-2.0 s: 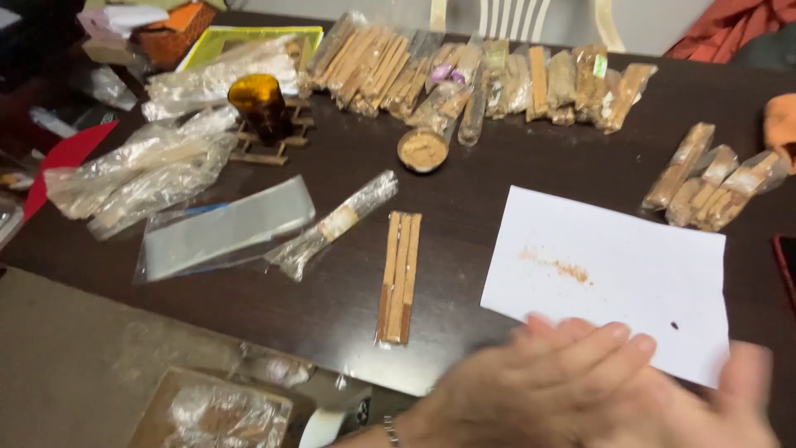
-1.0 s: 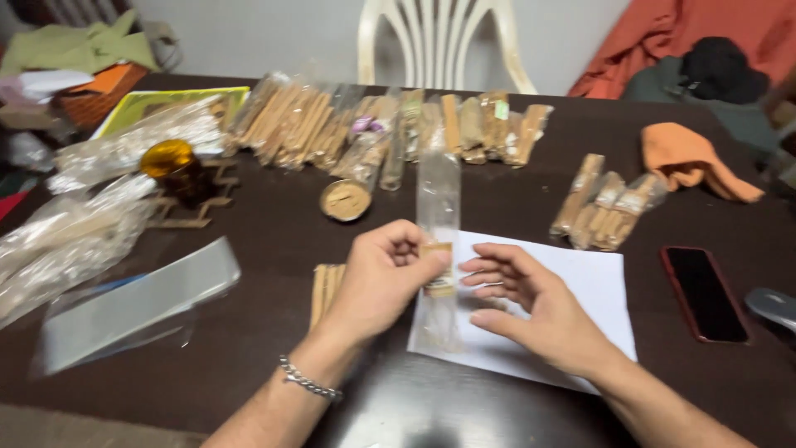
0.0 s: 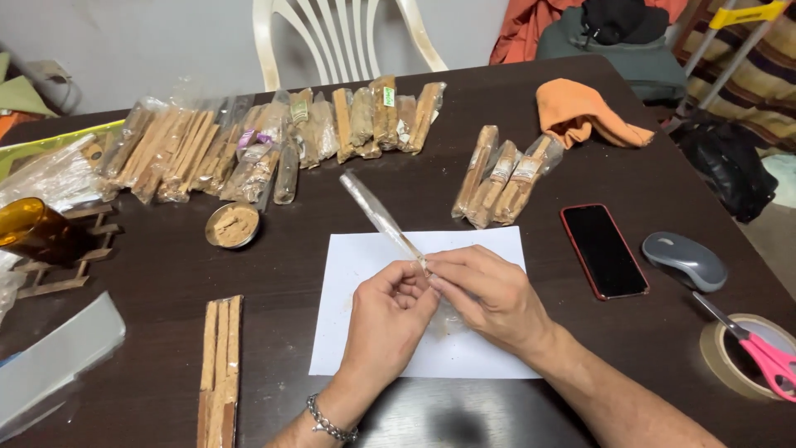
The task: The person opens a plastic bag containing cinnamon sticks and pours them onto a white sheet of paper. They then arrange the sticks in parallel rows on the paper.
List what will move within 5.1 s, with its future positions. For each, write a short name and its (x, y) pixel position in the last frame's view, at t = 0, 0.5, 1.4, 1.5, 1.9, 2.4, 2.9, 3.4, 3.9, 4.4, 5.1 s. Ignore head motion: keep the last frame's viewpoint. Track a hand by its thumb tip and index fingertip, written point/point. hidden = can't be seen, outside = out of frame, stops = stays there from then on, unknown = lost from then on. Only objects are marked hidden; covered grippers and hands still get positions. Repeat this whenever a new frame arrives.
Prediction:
empty clear plastic sleeve: (405, 246) (409, 255) (404, 265) (404, 266) (401, 264) (400, 262) (402, 248) (403, 266) (410, 280) stops
small paper label sticker: (415, 256) (419, 262) (407, 267) (408, 267) (407, 266) (404, 261) (408, 253) (403, 261) (404, 271) (409, 275) (404, 282)
left hand: (434, 288)/(435, 285) (434, 295)/(446, 292) (431, 291)/(438, 291) (429, 291)/(438, 291) (428, 292)/(434, 285) (419, 289)/(420, 277) (416, 293)/(412, 291) (427, 298)/(415, 278) (428, 302)/(418, 278) (400, 286)/(402, 272) (424, 304)/(412, 281)
right hand: (434, 281)/(428, 267) (439, 278)/(433, 265) (439, 282)/(432, 273) (439, 283)/(432, 274) (441, 279)/(431, 277) (445, 259)/(427, 262) (423, 283)/(412, 285) (420, 289)/(412, 307) (416, 294)/(412, 313) (414, 303)/(407, 313) (415, 310)/(411, 321)

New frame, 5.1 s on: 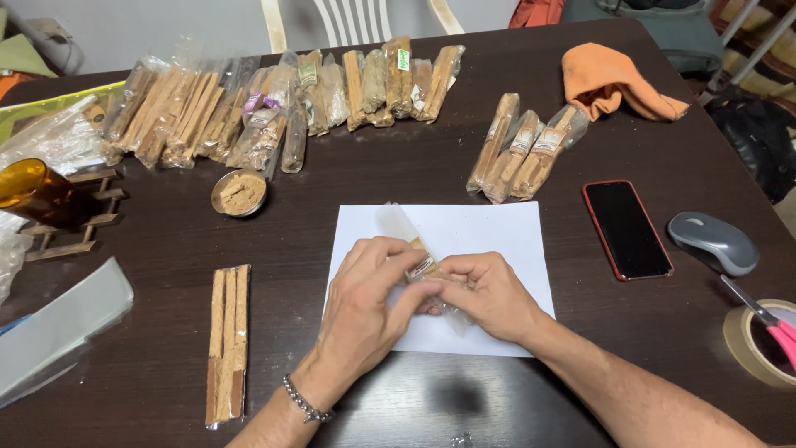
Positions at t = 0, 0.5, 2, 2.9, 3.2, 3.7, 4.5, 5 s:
empty clear plastic sleeve: (423, 261) (422, 261) (407, 267) (398, 266) (395, 265) (395, 265) (396, 272) (393, 278)
small paper label sticker: (420, 259) (418, 253) (399, 258) (379, 251) (373, 250) (363, 247) (348, 248) (336, 254)
left hand: (437, 282)/(425, 258) (420, 270)/(422, 277) (389, 247)/(396, 256) (363, 236)/(373, 245) (353, 233)/(364, 243) (337, 228)/(350, 237) (320, 230)/(334, 238) (305, 239)/(320, 246)
right hand: (426, 288)/(422, 299) (428, 287)/(416, 294) (424, 293)/(410, 292) (423, 296)/(407, 293) (422, 296)/(408, 293) (422, 297)/(408, 295) (426, 296)/(416, 297) (430, 300)/(418, 303)

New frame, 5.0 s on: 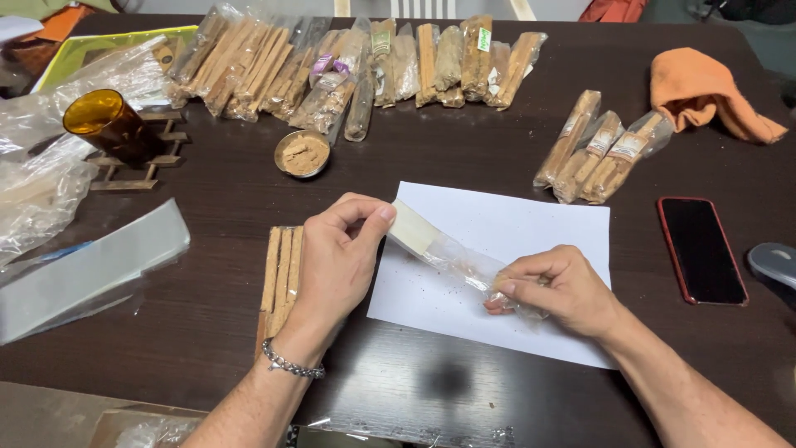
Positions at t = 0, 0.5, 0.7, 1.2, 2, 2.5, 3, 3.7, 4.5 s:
empty clear plastic sleeve: (456, 261) (454, 262) (452, 264) (495, 239) stops
small paper label sticker: (412, 228) (397, 224) (388, 222) (274, 220) (244, 276) (247, 271) (255, 276) (260, 275) (258, 285)
left hand: (385, 208)/(396, 217) (369, 205)/(381, 212) (363, 205)/(372, 211) (246, 213)/(255, 223) (252, 291)/(243, 285) (252, 290)/(247, 281) (261, 291)/(250, 280) (256, 303)/(269, 288) (279, 394)/(278, 316)
right hand: (496, 289)/(482, 291) (497, 289)/(482, 293) (497, 291)/(483, 294) (529, 257)/(516, 252) (366, 299)/(358, 271) (309, 319)/(299, 236) (289, 335)/(270, 252) (288, 338)/(264, 253) (290, 357)/(258, 258)

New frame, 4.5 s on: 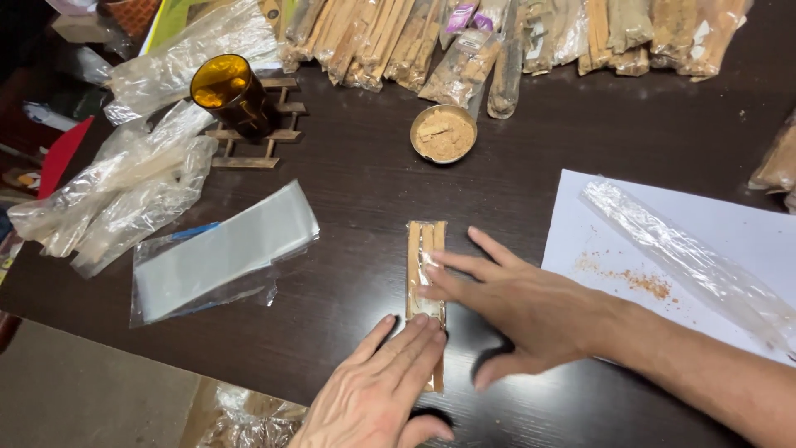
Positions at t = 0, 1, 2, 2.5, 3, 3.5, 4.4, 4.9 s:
empty clear plastic sleeve: (684, 261) (684, 261) (684, 261) (684, 261) (684, 261) (684, 261) (667, 266) (520, 319)
small paper label sticker: (428, 305) (423, 304) (423, 313) (423, 313) (427, 315) (381, 281) (313, 231) (313, 231)
flat pack of three cinnamon sticks: (427, 305) (427, 305) (427, 305) (427, 305) (426, 309) (376, 240) (315, 225) (315, 225)
left hand: (457, 435)/(441, 338) (478, 439)/(437, 331) (478, 430)/(435, 330) (488, 442)/(440, 337) (459, 326)/(395, 249) (380, 268)/(345, 211) (559, 319)/(559, 260) (474, 339)/(477, 341)
right hand: (474, 397)/(424, 271) (472, 401)/(423, 304) (477, 397)/(427, 302) (465, 385)/(417, 305) outside/(604, 332) unknown

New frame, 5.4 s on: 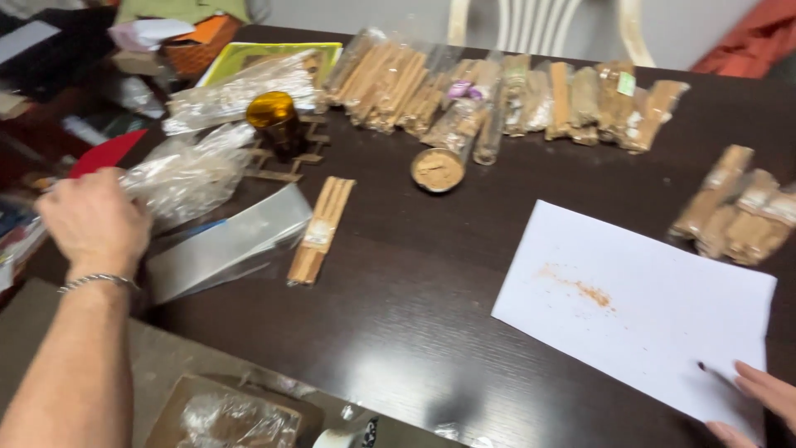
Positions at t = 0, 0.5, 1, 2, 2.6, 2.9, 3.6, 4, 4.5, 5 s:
white sheet of paper: (641, 311) (633, 307) (593, 308) (572, 312) (695, 341) stops
labeled plastic bag of broken cinnamon sticks: (765, 224) (765, 224) (765, 224) outside (617, 303) (556, 281) (520, 276) (520, 286) (531, 292) (542, 298)
left hand: (141, 200)/(120, 196) (446, 301)/(455, 264) (477, 382)/(473, 327) (487, 368)/(485, 314) (608, 363)/(614, 308) (495, 326)/(485, 303) (427, 274)/(427, 266) (429, 271)/(437, 265) (443, 276)/(442, 262) (451, 293)/(449, 288)

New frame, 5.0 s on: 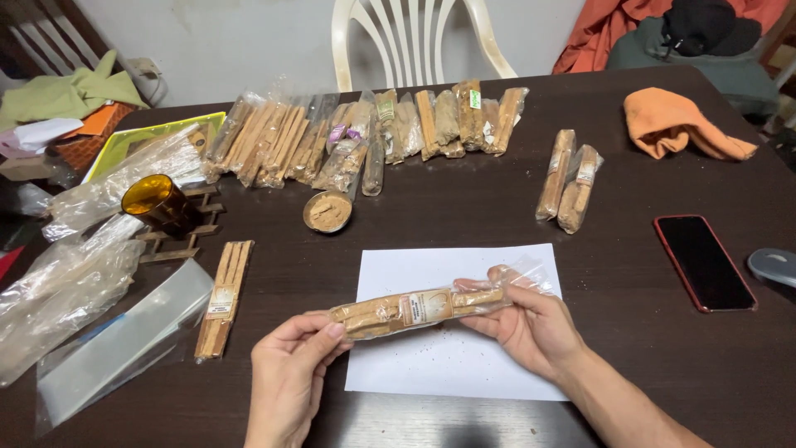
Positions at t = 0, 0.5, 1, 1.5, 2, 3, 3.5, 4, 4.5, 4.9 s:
labeled plastic bag of broken cinnamon sticks: (432, 306) (382, 301) (398, 276) (439, 267) (478, 212) (482, 208) (472, 200) (475, 209) (501, 213) (484, 211)
left hand: (338, 327)/(336, 323) (276, 319)/(272, 326) (345, 258)/(335, 271) (412, 199)/(405, 210) (461, 111)/(451, 125) (482, 135)/(480, 143) (470, 101)/(468, 79) (469, 176)/(461, 188) (495, 180)/(486, 188) (487, 169)/(484, 183)
right hand: (500, 286)/(490, 281) (483, 289)/(486, 288) (481, 300)/(477, 286) (464, 330)/(474, 254) (454, 311)/(468, 223) (453, 287)/(447, 222) (459, 270)/(452, 230) (485, 244)/(471, 224) (502, 188)/(479, 175) (495, 178)/(480, 171)

